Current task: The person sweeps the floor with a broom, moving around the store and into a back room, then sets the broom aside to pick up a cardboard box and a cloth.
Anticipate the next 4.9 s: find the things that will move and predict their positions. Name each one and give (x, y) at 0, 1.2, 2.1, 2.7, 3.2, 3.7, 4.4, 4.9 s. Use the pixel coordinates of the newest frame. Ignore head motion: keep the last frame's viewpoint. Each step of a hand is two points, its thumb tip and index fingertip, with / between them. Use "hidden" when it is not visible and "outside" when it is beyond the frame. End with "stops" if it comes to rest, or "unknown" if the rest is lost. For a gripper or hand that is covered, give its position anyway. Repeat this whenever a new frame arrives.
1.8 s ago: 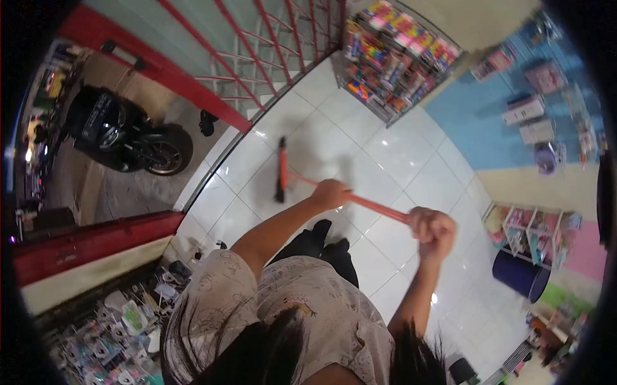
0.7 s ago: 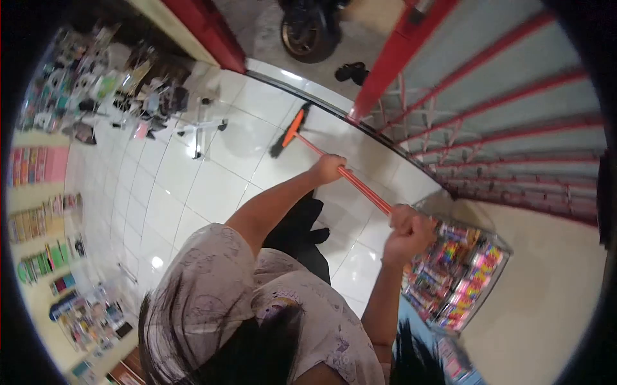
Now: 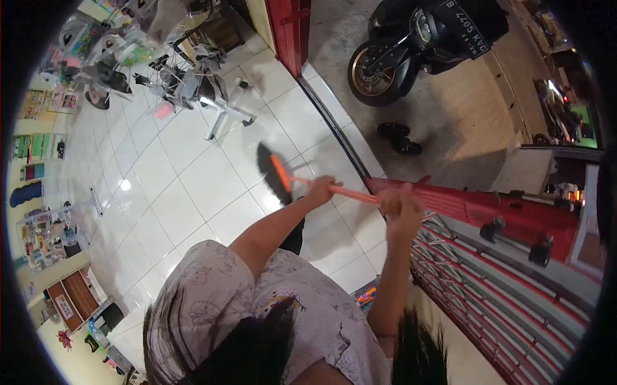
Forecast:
orange broom with black bristles: (339, 191) (330, 118) (325, 63) (318, 32) (280, 89) (268, 74) (104, 209) (76, 254)
left hand: (338, 187)/(333, 187) (338, 124)/(331, 127) (333, 77)/(329, 80) (339, 59)/(334, 65) (300, 105)/(296, 111) (315, 63)/(320, 68) (141, 189)/(148, 187) (94, 241)/(98, 246)
right hand: (410, 185)/(399, 214) (364, 98)/(366, 125) (380, 21)/(371, 40) outside (278, 26)/(296, 42) (200, 45)/(209, 41) (55, 233)/(68, 228) (41, 248)/(51, 245)

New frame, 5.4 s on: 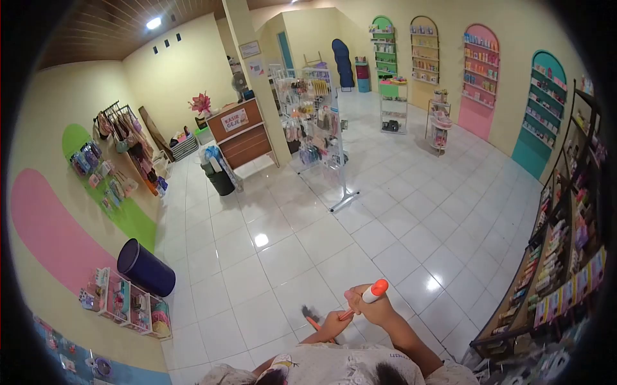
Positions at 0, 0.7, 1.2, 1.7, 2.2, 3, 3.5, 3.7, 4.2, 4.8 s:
orange broom with black bristles: (344, 316) (377, 181) (400, 142) (389, 112) (387, 97) (361, 82) (354, 75) (347, 73) (328, 70) (314, 70)
left hand: (352, 317)/(351, 320) (379, 201)/(376, 206) (402, 157)/(398, 161) (390, 124)/(390, 125) (391, 108)/(390, 109) (364, 91)/(364, 92) (357, 81)/(357, 83) (349, 80)/(349, 81) (329, 75)/(330, 76) (316, 75)/(316, 76)
right hand: (346, 293)/(354, 308) (380, 150)/(386, 158) (404, 119)/(409, 123) (389, 98)/(393, 101) (387, 83)/(391, 85) (360, 70)/(362, 72) (353, 67)/(356, 68) (347, 64)/(350, 65) (327, 63)/(329, 64) (313, 62)/(315, 63)

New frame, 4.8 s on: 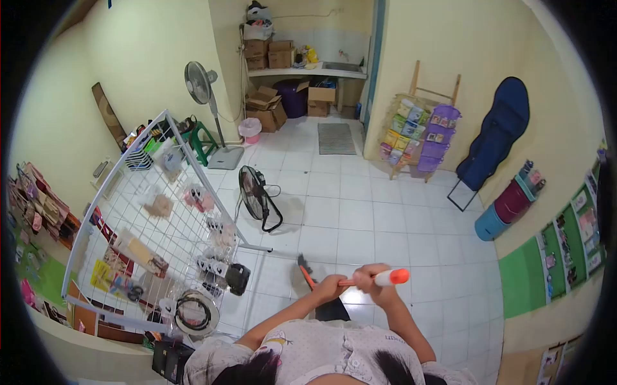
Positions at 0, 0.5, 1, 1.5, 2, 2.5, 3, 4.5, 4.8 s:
orange broom with black bristles: (345, 283) (333, 165) (325, 115) (314, 96) (308, 65) (295, 58) (283, 57) (272, 68) (274, 65)
left hand: (349, 284)/(345, 285) (336, 180)/(334, 185) (329, 133)/(327, 135) (313, 112)/(314, 112) (277, 111)/(277, 112) (271, 91)/(271, 92) (272, 90)/(273, 91) (268, 103)/(267, 108) (270, 103)/(271, 103)
right hand: (357, 273)/(367, 287) (339, 133)/(347, 140) (325, 89)/(330, 91) (322, 76)/(325, 77) (313, 56)/(315, 58) (301, 49)/(302, 51) (284, 50)/(286, 52) (276, 58)/(278, 60) (276, 57)/(279, 58)

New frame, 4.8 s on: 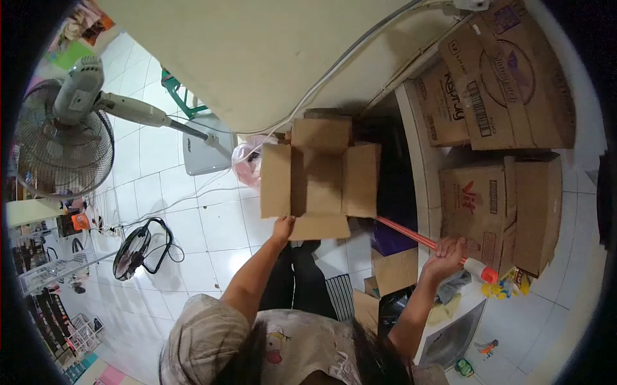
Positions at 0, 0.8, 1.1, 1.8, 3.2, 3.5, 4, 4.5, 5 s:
orange broom with black bristles: (410, 234) (389, 215) (385, 227) (391, 235) (393, 228) (388, 221) (397, 233) stops
small open cardboard box: (319, 181) (224, 246) (222, 252) (220, 245) (242, 257) (255, 259) (260, 258) (265, 257) (255, 262)
grey cloth: (452, 286) (452, 286) (452, 286) (452, 286) (452, 286) (452, 286) (452, 286) (456, 284) (498, 314)
left hand: (292, 217)/(294, 217) (219, 282)/(224, 277) (216, 282)/(218, 279) (210, 274)/(213, 268) (216, 272)/(220, 272) (223, 270)/(228, 269) (230, 265)/(235, 264) (230, 267)/(235, 265) (225, 278)/(230, 274)
right hand: (463, 238)/(451, 255) (439, 224)/(427, 238) (449, 245)/(433, 261) (451, 245)/(439, 261) (461, 253)/(468, 255) (456, 250)/(454, 252) (447, 275)/(455, 276) (457, 287)/(458, 285) (505, 319)/(507, 307)

